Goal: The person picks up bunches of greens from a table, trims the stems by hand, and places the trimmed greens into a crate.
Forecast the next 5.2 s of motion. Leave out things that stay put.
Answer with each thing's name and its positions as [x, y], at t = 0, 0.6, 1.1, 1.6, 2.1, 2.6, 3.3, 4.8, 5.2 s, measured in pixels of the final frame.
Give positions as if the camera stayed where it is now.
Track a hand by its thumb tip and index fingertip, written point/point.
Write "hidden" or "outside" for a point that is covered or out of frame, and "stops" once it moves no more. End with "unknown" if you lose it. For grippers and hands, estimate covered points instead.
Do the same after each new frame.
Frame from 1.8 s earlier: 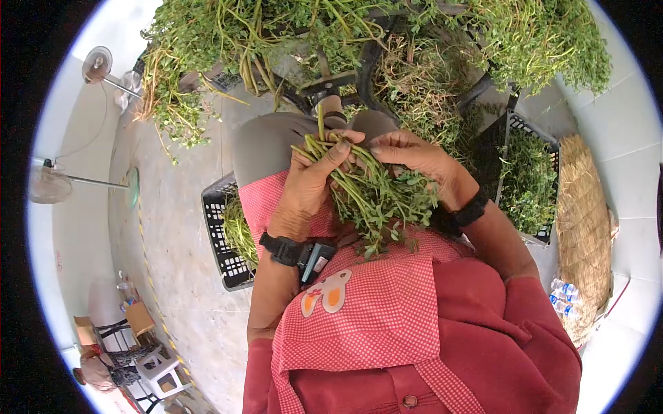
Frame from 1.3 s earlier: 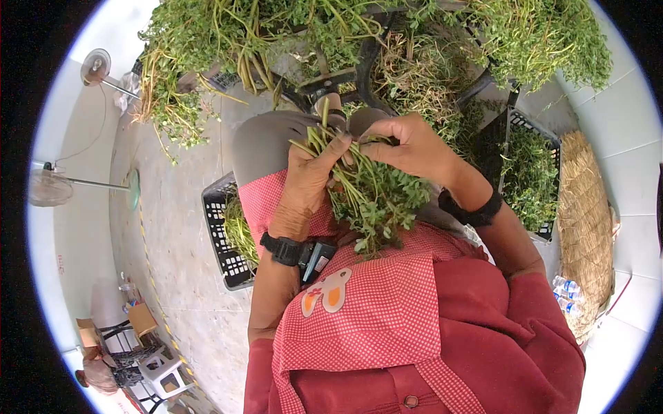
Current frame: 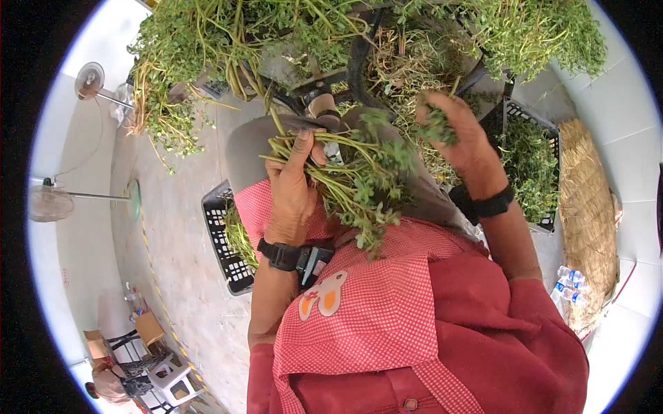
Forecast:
bunch of leafy green stems: [340, 178] [348, 181] [360, 183] [348, 180] [347, 180] [351, 175] stops
small handful of leafy tips: [435, 124] [391, 131] [503, 119] hidden hidden hidden hidden hidden hidden
left hand: [304, 132]/[315, 133] [316, 138]/[332, 139] [311, 140]/[325, 148] [311, 138]/[324, 151] [331, 141]/[338, 144] [345, 137]/[351, 134] [329, 131]/[336, 134] [325, 132]/[337, 141] [323, 130]/[339, 139]
right hand: [412, 121]/[412, 108] [368, 155]/[364, 144] [492, 112]/[499, 111] [402, 150]/[383, 120] [398, 161]/[398, 156] [385, 118]/[388, 120] [390, 118]/[383, 114] [376, 156]/[374, 143] [383, 150]/[385, 137]

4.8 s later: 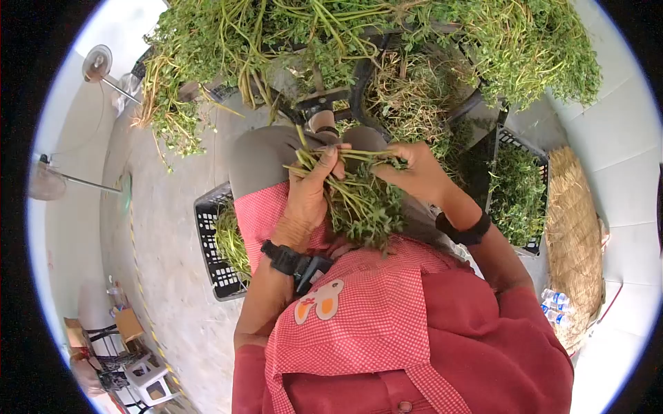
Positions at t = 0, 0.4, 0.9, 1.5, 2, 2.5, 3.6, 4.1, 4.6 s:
bunch of leafy green stems: [347, 188] [347, 188] [341, 193] [338, 194] [337, 191] [335, 190] [335, 192] [333, 194] [338, 185]
handful of leafy tips: hidden hidden [397, 150] [420, 165] [418, 163] [416, 162] [412, 168] [383, 151] [402, 163]
left hand: [331, 148]/[341, 158] [329, 146]/[343, 155] [320, 143]/[331, 166] [307, 139]/[320, 159] [314, 138]/[329, 157] [296, 138]/[313, 152] [296, 136]/[310, 153] [304, 138]/[319, 155] [301, 135]/[319, 146]
right hand: [375, 174]/[374, 162] [382, 169]/[383, 158] [383, 160]/[388, 161] [390, 183]/[397, 172] [364, 171]/[375, 163] [410, 133]/[397, 140] [394, 159]/[384, 152] [375, 153]/[383, 144] [379, 170]/[376, 169]

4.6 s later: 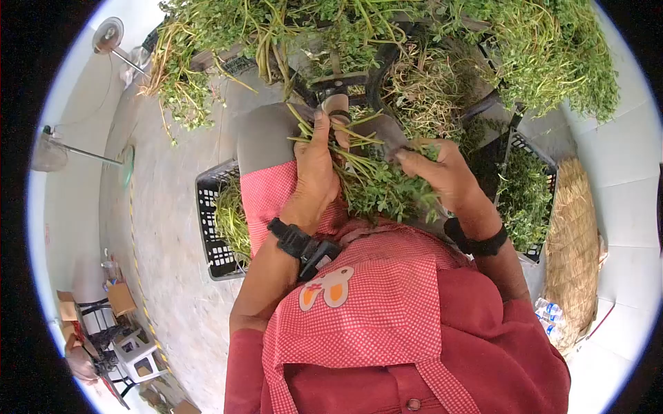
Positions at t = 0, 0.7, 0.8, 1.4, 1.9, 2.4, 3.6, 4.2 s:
bunch of leafy green stems: [354, 169] [357, 166] [356, 166] [351, 163] [361, 169] [370, 169] [360, 166] [351, 164]
handful of leafy tips: [424, 153] [431, 155] [426, 156] [390, 165] [406, 162] [428, 129] [392, 158] [410, 191]
left hand: [320, 114]/[337, 127] [324, 114]/[342, 128] [321, 114]/[341, 127] [323, 115]/[340, 130] [341, 122]/[348, 137] [355, 121]/[360, 137] [339, 117]/[351, 134] [321, 113]/[332, 128]
right hand: [401, 158]/[396, 157] [418, 143]/[410, 143] [403, 162]/[398, 160] [372, 173]/[377, 157] [390, 170]/[395, 161] [404, 132]/[391, 116] [387, 160]/[395, 155] [412, 211]/[405, 205]

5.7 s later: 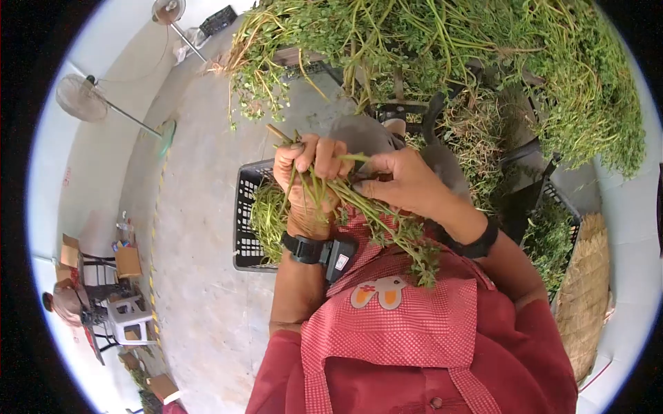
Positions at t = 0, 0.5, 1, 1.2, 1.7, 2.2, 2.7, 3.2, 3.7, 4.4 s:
bunch of leafy green stems: [347, 194] [343, 185] [339, 187] [339, 168] [339, 159] [339, 169] [338, 178] [333, 160] [326, 181] [326, 184]
left hand: [290, 145]/[297, 170] [307, 144]/[314, 170] [286, 146]/[293, 172] [287, 131]/[295, 154] [289, 130]/[304, 147] [287, 128]/[295, 155] [296, 133]/[295, 162] [300, 125]/[310, 143] [283, 131]/[298, 134] [280, 133]/[300, 165]
right hand: [360, 188]/[363, 180] [362, 174]/[364, 163] [425, 126]/[424, 129] [487, 102]/[473, 96] [372, 180]/[375, 188] [349, 246]/[354, 240] [413, 139]/[405, 150] [359, 178]/[376, 168] [386, 153]/[382, 140] [352, 180]/[354, 169]

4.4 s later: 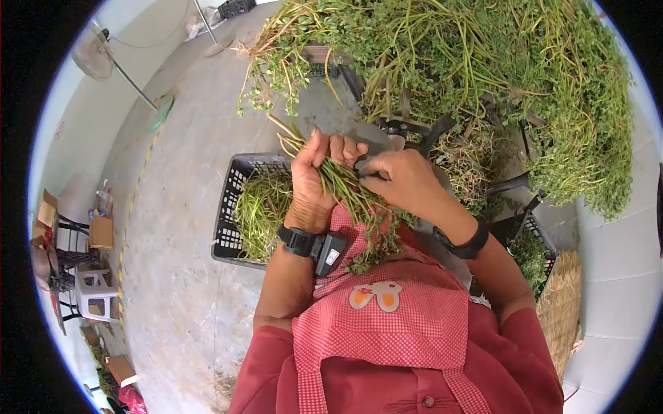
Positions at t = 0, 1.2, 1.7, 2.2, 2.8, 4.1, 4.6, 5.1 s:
bunch of leafy green stems: [342, 183] [354, 181] [355, 176] [354, 180] [352, 187] stops
handful of leafy tips: hidden hidden hidden hidden [433, 181] [439, 169] [403, 187] [399, 173]
left hand: [308, 124]/[322, 160] [321, 124]/[333, 166] [317, 123]/[337, 159] [317, 123]/[338, 159] [306, 120]/[319, 164] [303, 121]/[318, 166] [302, 121]/[318, 165] [309, 120]/[324, 165]
right hand: [366, 184]/[368, 174] [388, 153]/[388, 155] [389, 160]/[392, 168] [391, 160]/[400, 157] [418, 152]/[415, 168] [428, 150]/[422, 150] [384, 190]/[386, 173] [385, 170]/[393, 162]

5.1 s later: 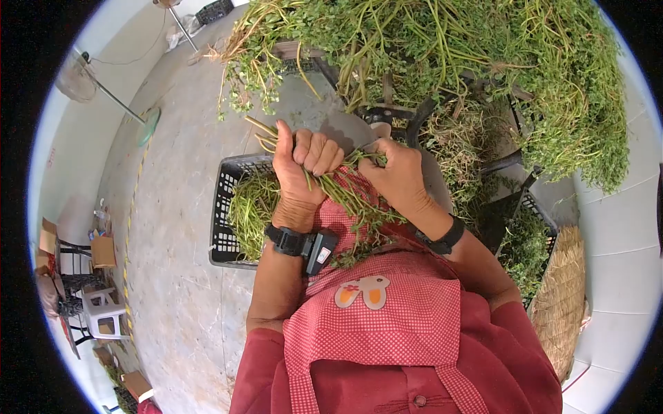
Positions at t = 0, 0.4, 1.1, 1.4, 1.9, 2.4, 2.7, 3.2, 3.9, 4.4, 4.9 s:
bunch of leafy green stems: [331, 184] [331, 185] [326, 183] [326, 182] [329, 183] [337, 187] [334, 186] [325, 180] [322, 177] [325, 178] [318, 175]
handful of leafy tips: [378, 160] [386, 157] [372, 164] [405, 157] hidden hidden hidden hidden hidden hidden hidden
small leafy sprigs: hidden hidden hidden hidden hidden hidden hidden hidden hidden [386, 190] [418, 168]
left hand: [277, 118]/[296, 161] [272, 121]/[292, 162] [265, 123]/[288, 161] [266, 123]/[288, 162] [275, 124]/[291, 163] [280, 121]/[296, 157] [277, 120]/[294, 160] [270, 123]/[292, 161] [269, 123]/[291, 160] [271, 123]/[292, 161] [265, 126]/[284, 160]
right hand: [363, 160]/[371, 150] [370, 159]/[376, 159] [346, 168]/[359, 170] [378, 161]/[376, 159] [356, 162]/[367, 154] [553, 212]/[552, 209] [528, 184]/[526, 176] [365, 191]/[370, 184] [424, 145]/[419, 148] [379, 193]/[383, 186] [428, 156]/[416, 159]

